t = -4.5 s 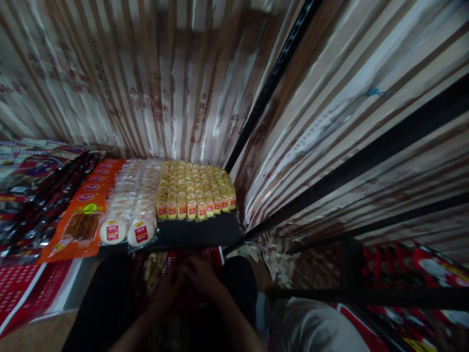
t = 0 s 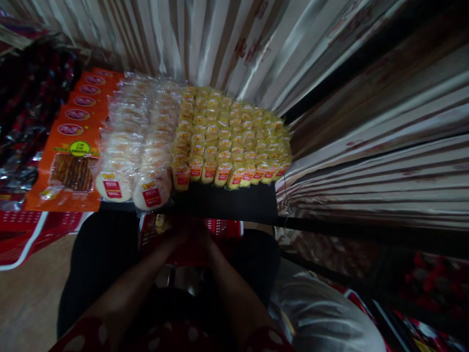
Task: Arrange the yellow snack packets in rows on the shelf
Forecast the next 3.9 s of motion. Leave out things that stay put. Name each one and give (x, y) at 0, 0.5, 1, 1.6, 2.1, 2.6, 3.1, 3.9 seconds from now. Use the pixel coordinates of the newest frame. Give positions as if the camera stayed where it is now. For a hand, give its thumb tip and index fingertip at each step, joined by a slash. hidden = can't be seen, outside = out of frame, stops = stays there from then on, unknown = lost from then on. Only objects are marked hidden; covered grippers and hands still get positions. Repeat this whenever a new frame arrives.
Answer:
yellow snack packet with red label: hidden hidden hidden (196, 242) (205, 235) (206, 221) (200, 186) (196, 179)

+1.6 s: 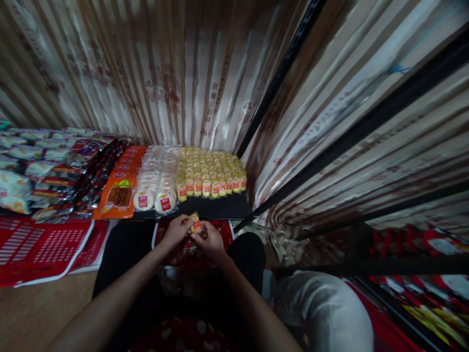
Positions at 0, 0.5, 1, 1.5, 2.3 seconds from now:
yellow snack packet with red label: (195, 224) (199, 216) (199, 210) (194, 193) (191, 190)
left hand: (194, 219)/(193, 225) (194, 211)/(193, 211) (198, 218)/(193, 214) (188, 211)/(192, 201) (186, 210)/(191, 198)
right hand: (194, 234)/(197, 226) (203, 223)/(209, 212) (200, 213)/(204, 205) (196, 198)/(197, 187) (194, 198)/(194, 194)

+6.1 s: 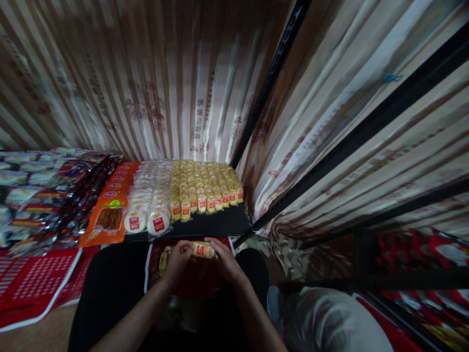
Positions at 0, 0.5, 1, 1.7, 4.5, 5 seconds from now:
yellow snack packet with red label: (203, 250) (200, 231) (197, 212) (194, 209) stops
left hand: (195, 246)/(193, 245) (195, 240)/(193, 240) (187, 231)/(192, 221) (187, 231)/(190, 217) unknown
right hand: (212, 242)/(206, 239) (203, 232)/(205, 228) (200, 213)/(200, 207) (197, 214)/(196, 207) unknown

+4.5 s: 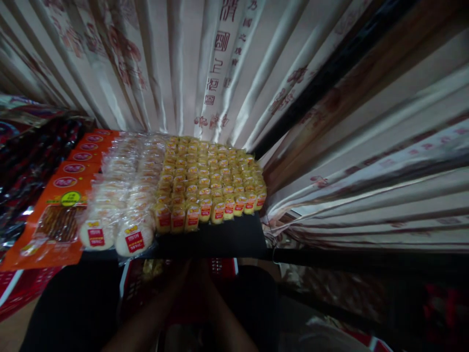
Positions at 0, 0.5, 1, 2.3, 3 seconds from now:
yellow snack packet with red label: hidden hidden (182, 280) (209, 224) (206, 220)

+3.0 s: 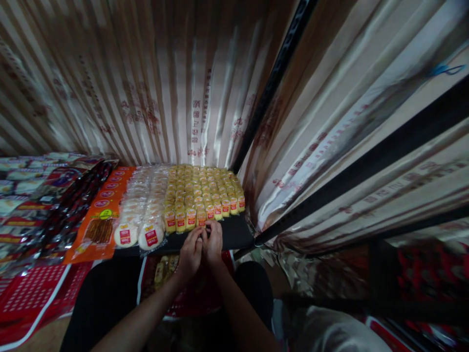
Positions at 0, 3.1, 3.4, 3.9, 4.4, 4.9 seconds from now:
yellow snack packet with red label: hidden hidden (200, 270) (200, 262) (197, 259) (209, 241)
right hand: (206, 230)/(204, 225) (204, 270)/(198, 267) (200, 275)/(198, 259) (204, 260)/(206, 242) (203, 267)/(204, 255) (211, 254)/(212, 239)

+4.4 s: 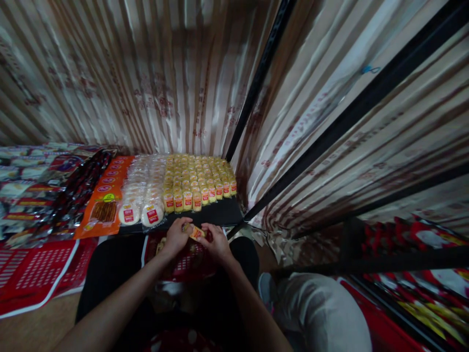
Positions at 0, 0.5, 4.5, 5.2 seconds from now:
yellow snack packet with red label: (195, 232) (205, 217) (214, 198) (214, 198)
left hand: (190, 225)/(192, 221) (207, 214)/(208, 208) (187, 248)/(190, 250) (191, 234)/(193, 227)
right hand: (200, 238)/(201, 229) (206, 228)/(208, 215) (191, 247)/(186, 246) (196, 249)/(195, 249)

